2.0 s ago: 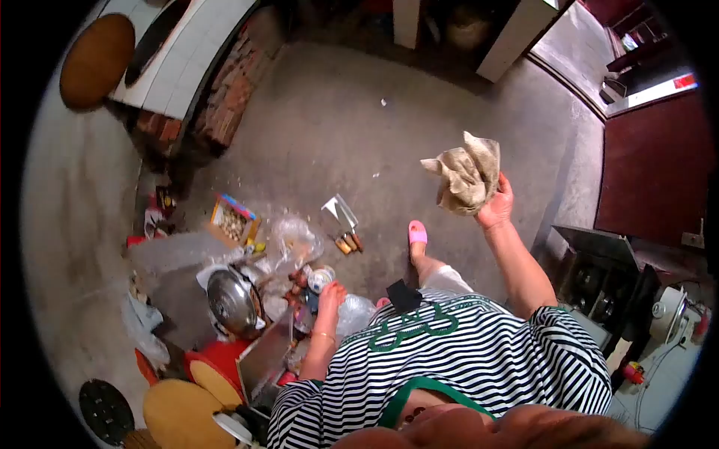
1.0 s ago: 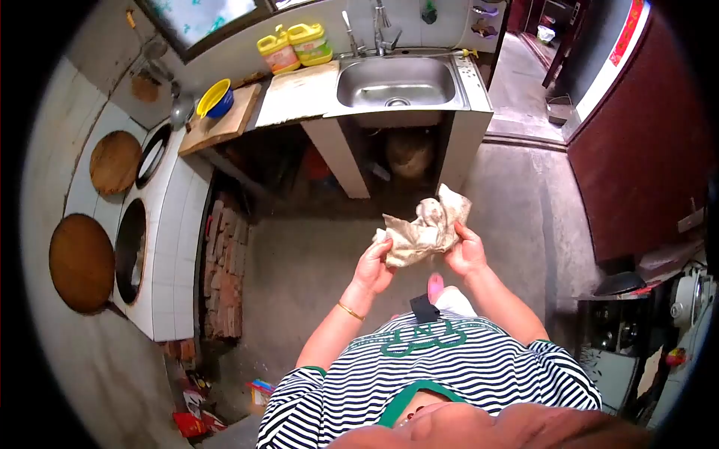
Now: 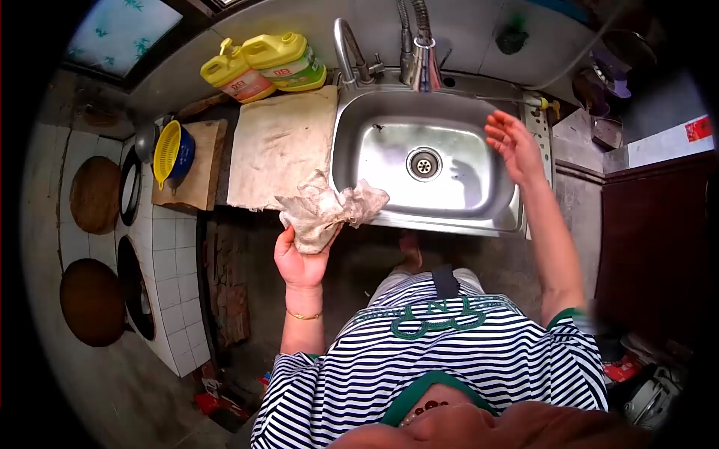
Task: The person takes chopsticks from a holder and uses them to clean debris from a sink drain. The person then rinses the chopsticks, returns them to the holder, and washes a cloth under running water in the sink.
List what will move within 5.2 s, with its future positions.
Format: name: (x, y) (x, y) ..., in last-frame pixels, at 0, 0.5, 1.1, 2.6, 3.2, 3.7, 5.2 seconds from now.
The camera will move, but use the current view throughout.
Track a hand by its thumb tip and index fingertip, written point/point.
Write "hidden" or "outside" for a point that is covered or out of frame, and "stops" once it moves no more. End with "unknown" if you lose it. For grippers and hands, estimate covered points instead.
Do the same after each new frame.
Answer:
crumpled beige cloth: (326, 211) (322, 191) hidden (343, 174) (339, 181) (343, 178) (386, 171)
left hand: (290, 226)/(303, 199) (289, 204)/(301, 180) unknown
right hand: (508, 125)/(497, 112) (456, 64)/(445, 51) (457, 90)/(450, 72) unknown

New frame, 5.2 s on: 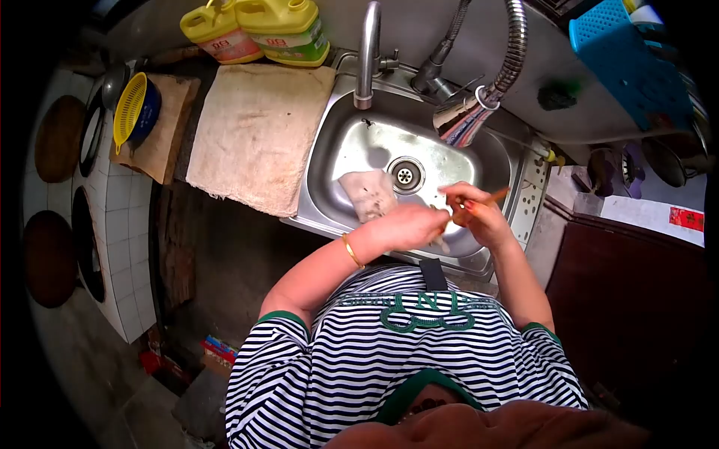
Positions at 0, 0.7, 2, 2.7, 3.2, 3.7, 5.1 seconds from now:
crumpled beige cloth: (374, 196) (302, 180) (304, 181) (305, 180) (304, 180) (305, 182) (257, 172)
wooden chopstick: (476, 203) (423, 150) (396, 130) (391, 127) (392, 124) (399, 122) (386, 183)
wooden chopstick: (477, 207) (421, 154) (395, 133) (390, 130) (391, 127) (399, 126) (389, 184)
small dark piece of debris: (367, 121) (367, 121) (367, 121) (367, 121) (366, 123) (368, 123) (370, 157)
left hand: (441, 232)/(439, 222) (268, 169)/(267, 163) (269, 173)/(270, 167) (271, 172)/(270, 168) (270, 172)/(271, 167) (270, 173)/(270, 168) (352, 189)/(356, 181)
right hand: (464, 205)/(445, 194) (432, 154)/(425, 150) (399, 132)/(395, 128) (395, 130)/(390, 126) (398, 122)/(394, 120) (403, 120)/(398, 120) (388, 192)/(384, 182)

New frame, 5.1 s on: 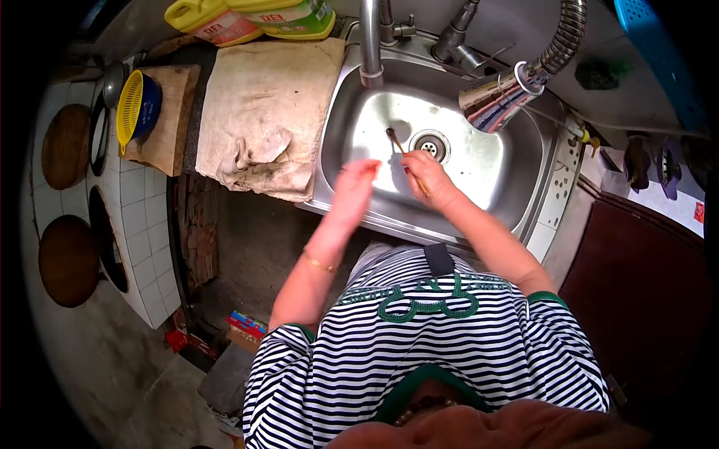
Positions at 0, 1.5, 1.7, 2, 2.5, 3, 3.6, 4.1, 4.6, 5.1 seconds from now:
wooden chopstick: (407, 163) (387, 149) (386, 148) (386, 147) (385, 148) (385, 148) (385, 148) (387, 149) (386, 154) (383, 157)
wooden chopstick: (410, 164) (423, 155) (427, 153) (425, 152) (420, 157) (421, 155) (422, 156) (415, 155) (414, 156) (428, 154)
small dark piece of debris: (390, 131) (403, 124) (403, 121) (401, 121) (400, 125) (400, 123) (400, 123) (400, 123) (398, 130) (395, 134)
left hand: (369, 173)/(374, 164) (372, 181)/(367, 173) (370, 183)/(367, 171) (370, 182)/(367, 172) (371, 183)/(368, 174) (372, 183)/(369, 174) (373, 183)/(370, 174) (374, 185)/(371, 177) (373, 194)/(370, 177) (367, 194)/(365, 182)
right hand: (409, 173)/(405, 163) (424, 161)/(420, 151) (426, 158)/(424, 149) (423, 158)/(421, 150) (418, 160)/(416, 154) (420, 160)/(417, 152) (421, 161)/(418, 153) (412, 159)/(416, 161) (409, 159)/(414, 161) (427, 152)/(423, 149)

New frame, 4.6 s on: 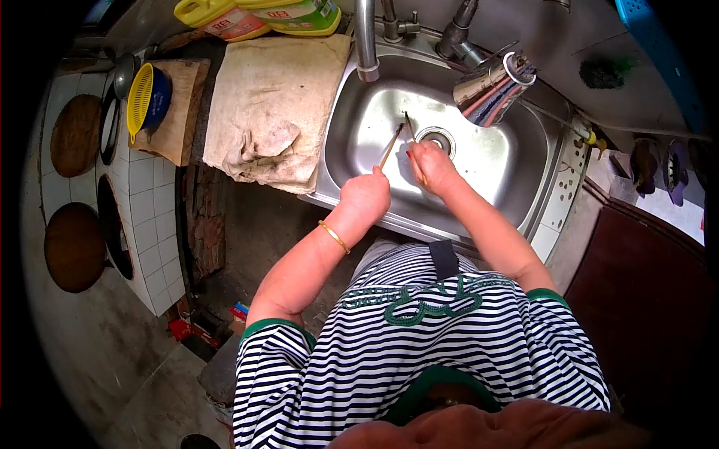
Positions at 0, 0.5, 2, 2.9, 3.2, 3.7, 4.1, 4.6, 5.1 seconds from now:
wooden chopstick: (417, 152) (430, 150) (424, 155) (415, 167) (411, 167) (419, 155) stops
right hand: (411, 154)/(417, 156) (429, 148)/(426, 145) (422, 155)/(420, 154) (413, 173)/(414, 170) (409, 175)/(411, 170) (418, 157)/(417, 151) stops

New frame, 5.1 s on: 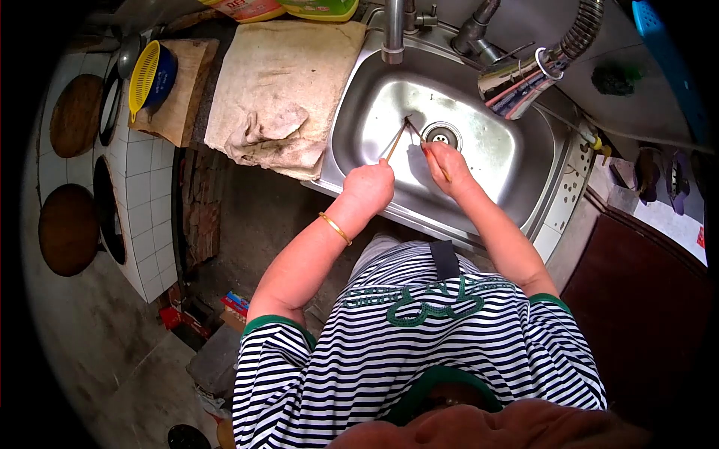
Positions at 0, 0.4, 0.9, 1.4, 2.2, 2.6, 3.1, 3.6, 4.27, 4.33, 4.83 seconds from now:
wooden chopstick: (394, 143) (395, 141) (397, 143) (387, 134) (461, 141) (467, 109) (447, 107) (456, 109) (442, 119) stops
wooden chopstick: (428, 149) (427, 150) (422, 142) (445, 136) (459, 144) (466, 113) (447, 110) (455, 114) (442, 123) stops
left hand: (381, 177)/(378, 169) (382, 177)/(379, 168) (386, 183)/(383, 169) (376, 175)/(373, 159) (402, 204)/(402, 186) (355, 210)/(358, 195) (342, 213)/(345, 200) (339, 213)/(340, 201) stops
right hand: (427, 153)/(425, 149) (426, 153)/(425, 149) (417, 148)/(421, 149) (444, 138)/(440, 132) (459, 141)/(455, 136) (459, 107)/(454, 103) (439, 105)/(437, 101) (450, 106)/(446, 104) (437, 115)/(432, 113) (438, 117)/(433, 114) (433, 116)/(426, 113)

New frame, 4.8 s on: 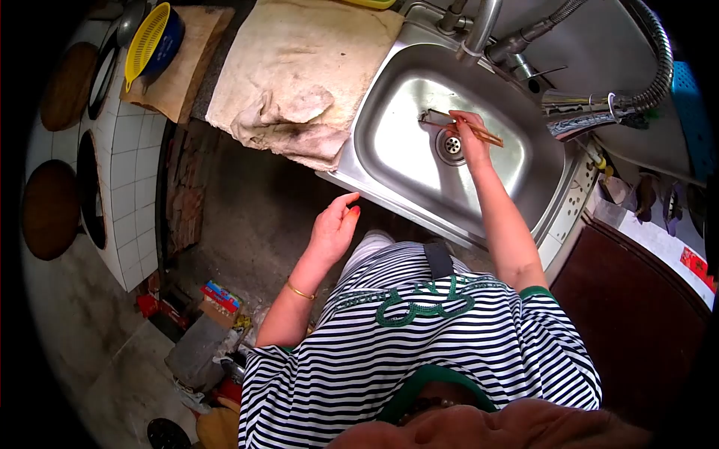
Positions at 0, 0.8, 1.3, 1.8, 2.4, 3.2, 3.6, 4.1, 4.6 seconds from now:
wooden chopstick: (465, 127) (473, 126) (493, 135) (484, 165) (256, 315) (237, 370) (244, 358) (245, 357) (229, 327)
wooden chopstick: (464, 131) (470, 132) (491, 141) (486, 171) (261, 316) (239, 370) (245, 358) (246, 357) (230, 327)
small dark piece of debris: (424, 117) (423, 117) (438, 115) (418, 148) (238, 294) (253, 369) hidden hidden hidden
left hand: (355, 211)/(357, 197) (339, 211)/(342, 197) (322, 245)/(320, 232) (365, 358)/(364, 354) (387, 387)/(391, 386) (391, 386)/(396, 388) (304, 368)/(305, 368) (298, 366)/(299, 365) (334, 380)/(338, 379)
right hand: (460, 120)/(452, 115) (475, 120)/(469, 118) (502, 131)/(494, 127) (500, 160)/(487, 155) (256, 318)/(250, 313) (234, 371)/(235, 370) (243, 360)/(245, 359) (245, 360)/(247, 359) (227, 329)/(231, 326)

